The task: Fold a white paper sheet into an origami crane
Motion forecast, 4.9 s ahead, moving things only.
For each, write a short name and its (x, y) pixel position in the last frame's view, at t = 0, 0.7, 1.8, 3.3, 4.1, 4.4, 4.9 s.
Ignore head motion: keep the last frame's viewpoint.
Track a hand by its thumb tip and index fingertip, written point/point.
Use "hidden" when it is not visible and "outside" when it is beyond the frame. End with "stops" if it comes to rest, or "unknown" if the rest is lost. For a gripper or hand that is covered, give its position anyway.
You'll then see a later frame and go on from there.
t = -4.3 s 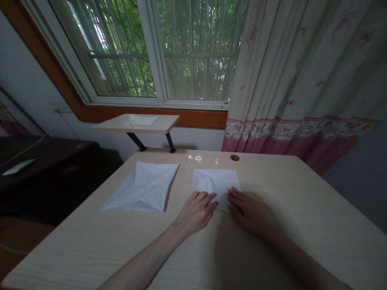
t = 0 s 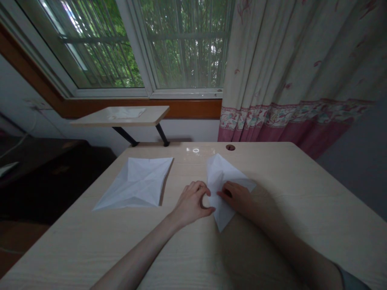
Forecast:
left hand: (212, 210)/(210, 197) (215, 223)/(211, 197) (220, 235)/(213, 197) (206, 194)/(211, 188) (214, 201)/(212, 201) (214, 204)/(216, 197) (215, 200)/(215, 194)
right hand: (221, 191)/(225, 196) (221, 192)/(225, 197) (222, 191)/(226, 197) (226, 187)/(225, 192) (227, 188)/(219, 183) stops

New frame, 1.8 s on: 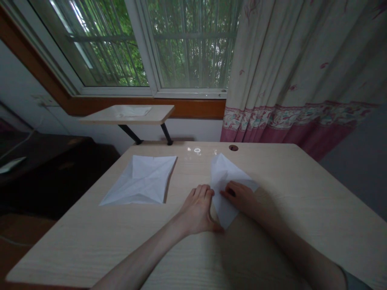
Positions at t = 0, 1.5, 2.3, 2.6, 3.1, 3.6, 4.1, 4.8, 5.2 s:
white origami paper sheet: (229, 184) (224, 184) (221, 183) (220, 183) (220, 183) (219, 182) (218, 179) (218, 175) (218, 173)
left hand: (222, 234)/(216, 196) (209, 193)/(214, 187) (217, 200)/(215, 200) (217, 203)/(219, 197) (218, 200)/(218, 193) (217, 200)/(217, 188) (220, 208)/(216, 184) (215, 201)/(215, 196) (208, 192)/(209, 193)
right hand: (224, 191)/(228, 196) (228, 187)/(227, 192) (230, 188)/(221, 183) (230, 188)/(221, 183) (230, 190)/(221, 184) (229, 190)/(222, 185) (226, 193)/(220, 185) (226, 191)/(220, 182) (225, 198)/(218, 190)

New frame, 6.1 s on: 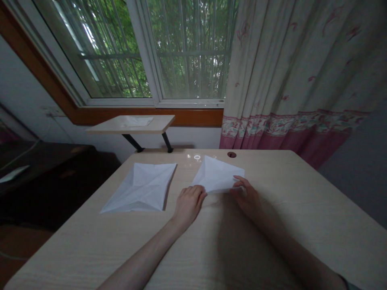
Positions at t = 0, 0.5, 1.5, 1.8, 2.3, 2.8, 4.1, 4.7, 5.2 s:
white origami paper sheet: (218, 176) (217, 178) (214, 180) (213, 184) (211, 187) stops
left hand: (205, 193)/(205, 194) (208, 197)/(208, 200) (213, 204)/(214, 199) (212, 206)/(216, 201) (212, 206)/(217, 205) (212, 207)/(215, 198) (217, 213)/(220, 201) (215, 210)/(219, 200) (215, 210)/(218, 199)
right hand: (234, 188)/(235, 177) (232, 190)/(232, 189) (228, 191)/(229, 178) (229, 191)/(227, 177) (227, 193)/(225, 177) (226, 194)/(223, 179) (229, 194)/(224, 181) (231, 191)/(229, 195) (231, 191)/(231, 197)

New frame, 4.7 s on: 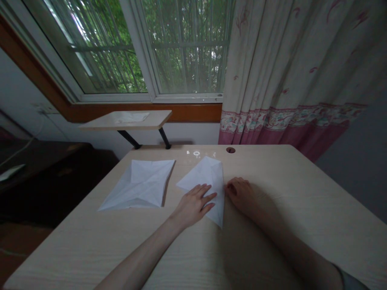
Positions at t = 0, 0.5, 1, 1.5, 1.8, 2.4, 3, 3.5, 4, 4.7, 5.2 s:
right hand: (230, 186)/(228, 190) (230, 186)/(229, 192) (228, 188)/(231, 194) (230, 192)/(232, 197) (230, 197)/(231, 200) (228, 202)/(230, 204) (227, 212)/(231, 212) (228, 219)/(231, 220) (228, 224)/(232, 223) (226, 199)/(232, 200) (228, 190)/(231, 197)

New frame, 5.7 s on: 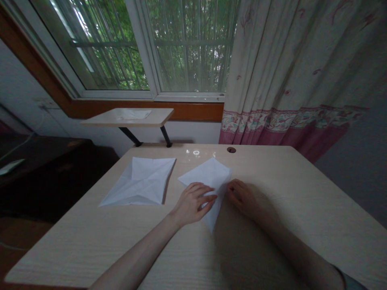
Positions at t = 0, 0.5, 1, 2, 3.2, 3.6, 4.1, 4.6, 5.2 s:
white origami paper sheet: (212, 185) (213, 186) (214, 185) (215, 178) (213, 176) (211, 176) (212, 177) (215, 179) (221, 181)
left hand: (213, 202)/(218, 199) (215, 207)/(216, 206) (215, 211)/(219, 207) (206, 188)/(199, 194) (211, 201)/(224, 198) (212, 205)/(223, 197) (212, 202)/(218, 194) (211, 200)/(217, 194) (209, 199)/(216, 191)
right hand: (229, 192)/(228, 194) (230, 190)/(224, 183) (229, 186)/(226, 189) (229, 184)/(230, 188) (229, 188)/(224, 182) (228, 189)/(221, 184) (228, 190)/(223, 187) (226, 196)/(220, 192) (225, 194)/(220, 189)

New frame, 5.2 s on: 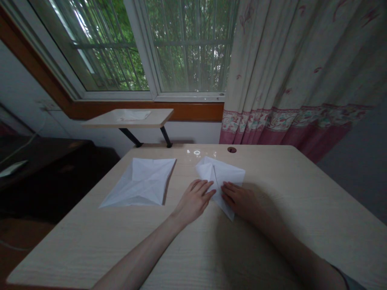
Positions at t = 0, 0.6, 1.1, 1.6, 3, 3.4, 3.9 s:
left hand: (209, 199)/(217, 192) (215, 205)/(220, 195) (215, 206)/(221, 195) (213, 203)/(219, 197) (210, 191)/(207, 192) (211, 193)/(207, 194) (214, 198)/(208, 199)
right hand: (226, 195)/(221, 189) (231, 193)/(226, 195) (228, 188)/(228, 192) stops

